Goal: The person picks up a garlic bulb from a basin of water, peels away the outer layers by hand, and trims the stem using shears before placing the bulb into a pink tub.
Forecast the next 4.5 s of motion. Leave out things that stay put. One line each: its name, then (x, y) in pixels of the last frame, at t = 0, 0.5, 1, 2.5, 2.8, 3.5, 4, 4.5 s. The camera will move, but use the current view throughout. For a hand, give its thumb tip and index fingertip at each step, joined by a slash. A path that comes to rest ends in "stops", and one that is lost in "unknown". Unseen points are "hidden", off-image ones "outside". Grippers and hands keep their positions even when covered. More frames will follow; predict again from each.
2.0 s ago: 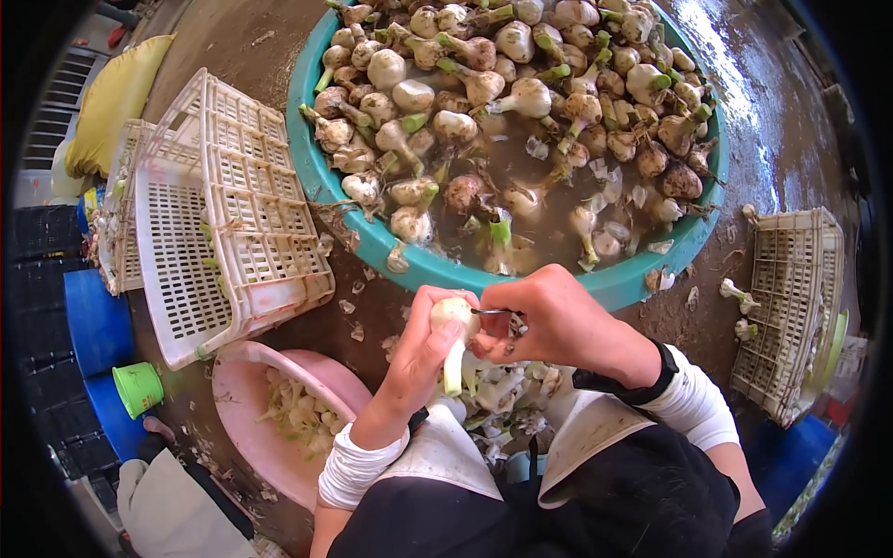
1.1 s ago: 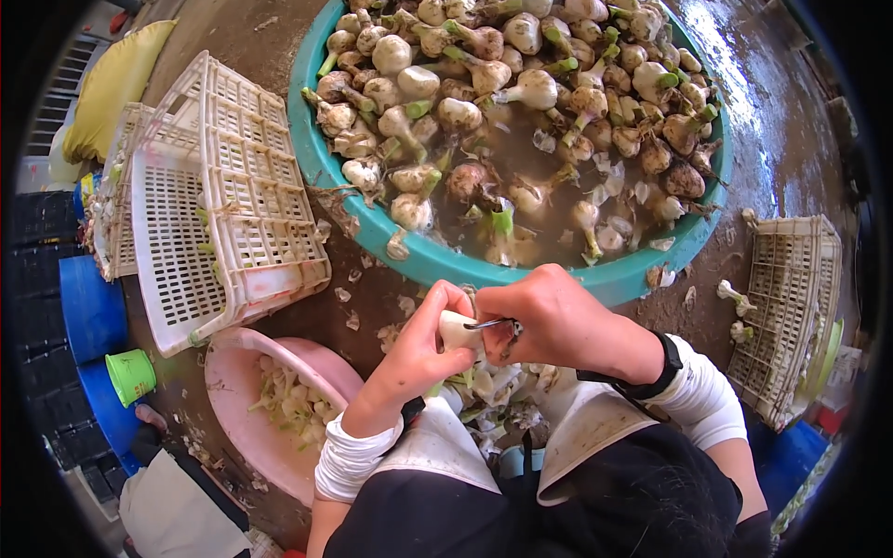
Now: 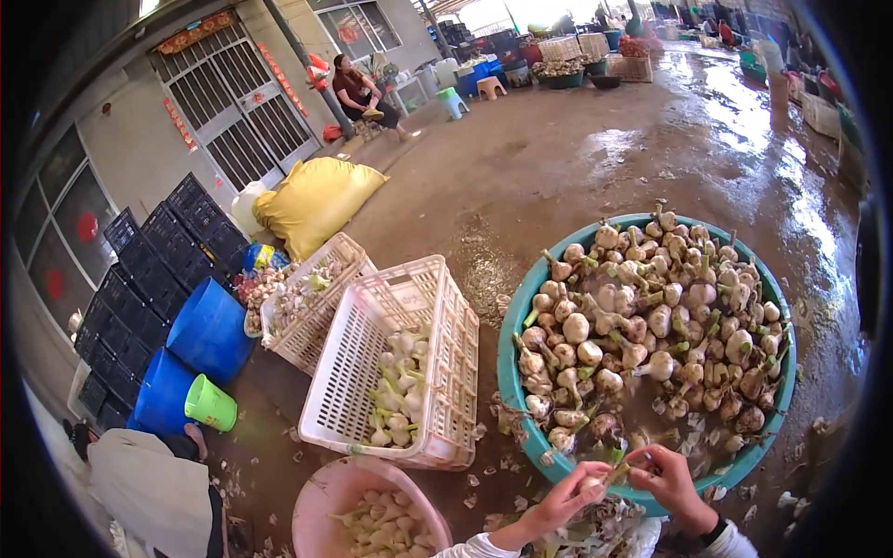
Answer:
small garlic bulb with stem: (593, 484) (588, 492) (580, 477) (581, 496) (580, 499) (431, 525) hidden hidden
pale garlic bulb with stem: (636, 433) (636, 433) (636, 433) (636, 433) (636, 433) (646, 442) (583, 484) (586, 496)
left hand: (598, 490)/(608, 469) (596, 492)/(590, 474) (569, 459)/(587, 470) (582, 515)/(587, 488) (568, 512)/(585, 487) (412, 483)/(436, 531) (572, 484)/(581, 471) (590, 516)/(588, 481)
right hand: (625, 481)/(623, 475) (615, 490)/(610, 496) (596, 487)/(604, 476) (596, 507)/(604, 494) (589, 510)/(597, 500) (653, 441)/(669, 432) (584, 499)/(586, 472) (613, 490)/(606, 492)

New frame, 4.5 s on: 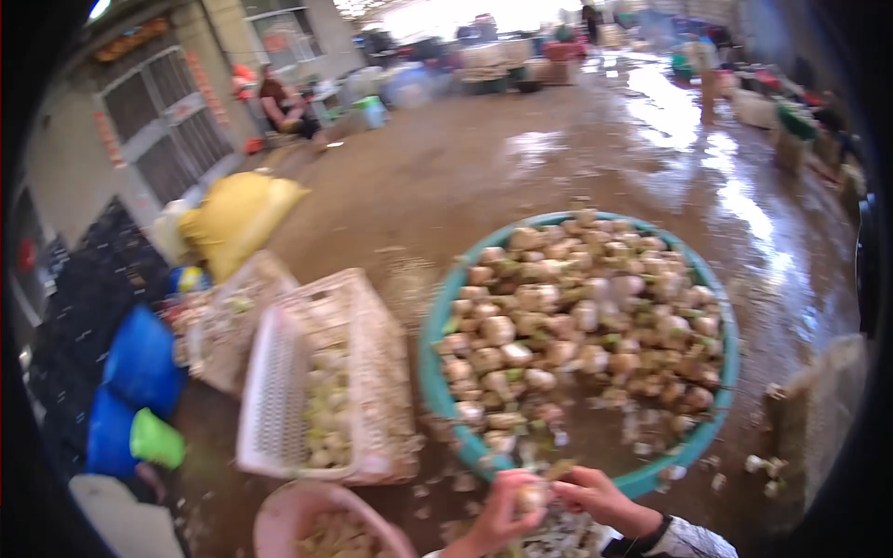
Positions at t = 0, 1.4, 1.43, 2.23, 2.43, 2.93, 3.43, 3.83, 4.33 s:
pale garlic bulb with stem: (529, 497) (519, 490) (521, 490) (514, 499) (516, 506) (509, 509) (504, 508) (323, 450) (307, 423)
reddish-skinned garlic bulb: (547, 414) (547, 414) (547, 414) (547, 414) (547, 414) (547, 414) (547, 414) (539, 416) (513, 479)
small metal cutting tool: hidden hidden hidden (550, 489) (545, 508) (544, 497) hidden hidden hidden
left hand: (541, 513)/(529, 481) (507, 480)/(535, 486) (512, 482)/(531, 480) (514, 491)/(519, 477) (522, 501)/(523, 477) (517, 506)/(518, 472) (513, 513)/(495, 457) (354, 465)/(385, 442) (522, 482)/(525, 461)
right hand: (557, 485)/(551, 488) (533, 513)/(539, 495) (536, 514)/(540, 497) (536, 508)/(548, 498) (541, 508)/(555, 499) (529, 514)/(544, 496) (553, 479)/(569, 469) (563, 455)/(551, 434) (547, 485)/(541, 468)

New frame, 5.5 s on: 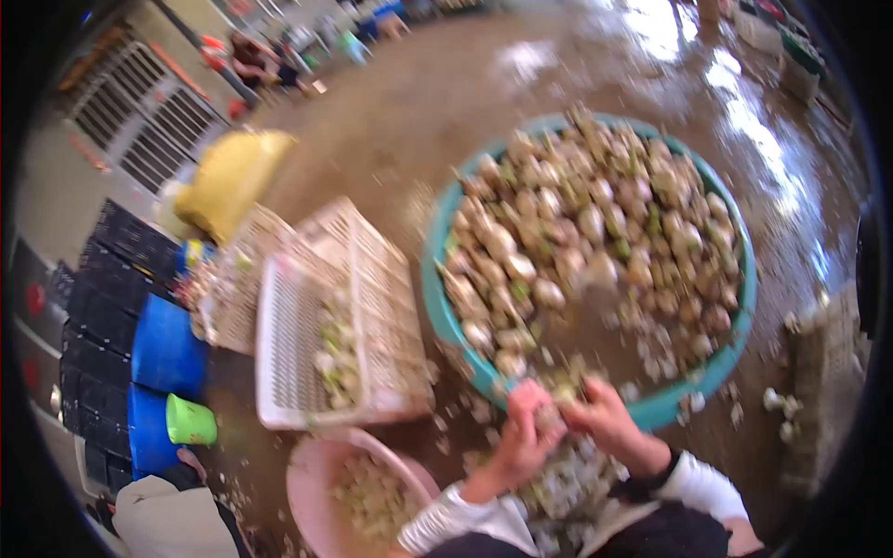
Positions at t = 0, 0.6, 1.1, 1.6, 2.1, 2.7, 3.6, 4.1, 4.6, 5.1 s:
reddish-skinned garlic bulb: (547, 414) (548, 419) (546, 418) (537, 414) (545, 417) (536, 419) (526, 415) (531, 429) (517, 433) (482, 434)
small metal cutting tool: hidden hidden hidden hidden hidden (569, 421) (567, 419) (566, 408) (564, 398) hidden
left hand: (564, 424)/(547, 395) (564, 433)/(547, 401) (563, 432)/(544, 398) (530, 406)/(544, 394) (543, 428)/(550, 406) (536, 424)/(537, 409) (517, 428)/(525, 394) (525, 452)/(537, 390) (513, 456)/(516, 381) (470, 460)/(490, 389)
right hand: (561, 405)/(570, 404) (563, 413)/(559, 400) (559, 414)/(564, 395) (552, 428)/(559, 406) (604, 373)/(606, 369) (557, 438)/(571, 427) (558, 424)/(561, 405) (584, 385)/(587, 385) (549, 412)/(558, 402) (560, 403)/(557, 392)

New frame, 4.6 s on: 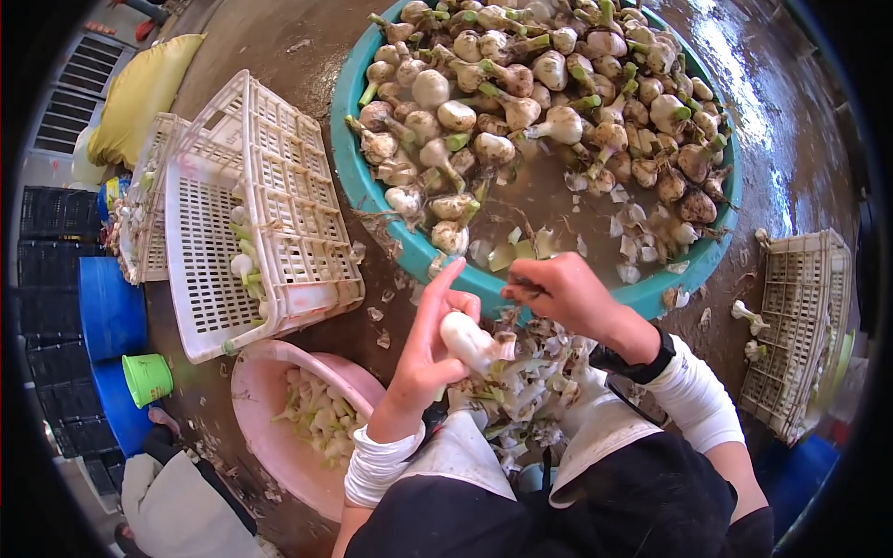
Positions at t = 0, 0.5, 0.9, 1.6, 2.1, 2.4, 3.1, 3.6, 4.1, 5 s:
reddish-skinned garlic bulb: (467, 340) (423, 348) hidden hidden hidden hidden hidden hidden hidden hidden
dirty garlic bulb with green stem: (449, 236) (449, 236) (461, 237) (448, 298) (484, 308) (488, 327) (489, 307) (483, 326) (482, 313) (493, 340)
small metal cutting tool: (525, 286) hidden hidden hidden hidden hidden hidden (528, 324) (532, 304) hidden
left hand: (465, 370)/(457, 263) (409, 381)/(423, 278) (375, 298)/(375, 249) (476, 308)/(448, 277) (473, 292)/(499, 288) (504, 326)/(501, 303) (488, 325)/(491, 296) (470, 329)/(486, 312) (464, 315)/(496, 301) (496, 355)/(498, 317)
right hand: (506, 305)/(516, 291) (519, 292)/(514, 278) (472, 223)/(461, 210) (530, 312)/(528, 330) (513, 333)/(524, 298) (554, 294)/(569, 280) (525, 307)/(542, 302) (528, 326)/(536, 312) (514, 330)/(523, 308) (562, 251)/(575, 247)

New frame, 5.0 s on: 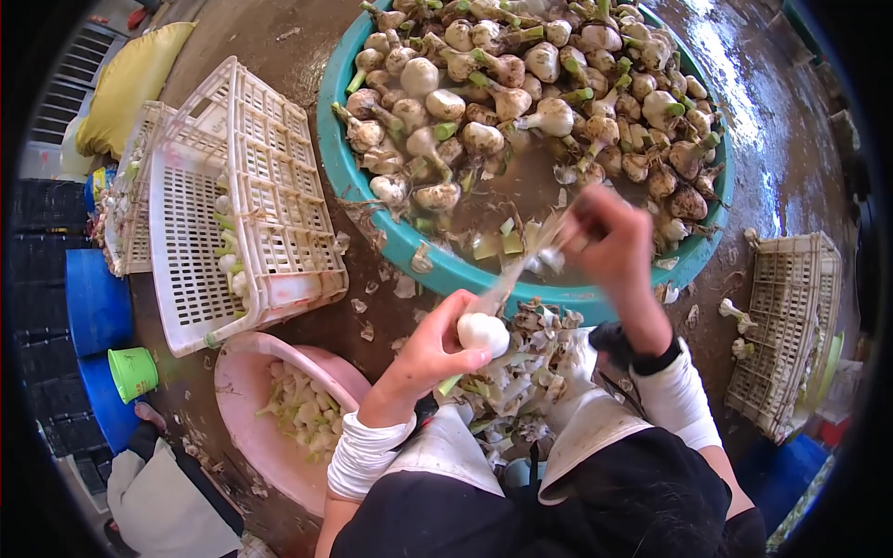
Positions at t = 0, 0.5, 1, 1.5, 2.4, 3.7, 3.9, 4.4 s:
dirty garlic bulb with green stem: (481, 335) (343, 387) hidden hidden hidden hidden hidden hidden
garlic bulb with thick green stem: (437, 197) (437, 197) (502, 254) (415, 300) (447, 307) (446, 308) (451, 308) (462, 309)
left hand: (484, 350)/(487, 311) (346, 415)/(326, 311) (342, 354)/(369, 337) (441, 308)/(431, 276) (432, 295)/(457, 280) (457, 307)/(459, 286) (458, 310)/(455, 281) (467, 322)/(479, 300)
right hand: (555, 245)/(568, 242) (458, 236)/(468, 211) (514, 265)/(506, 246) (486, 314)/(483, 305) (481, 330)/(478, 297) (487, 333)/(489, 310) (494, 340)/(488, 334) (491, 338)/(508, 316)

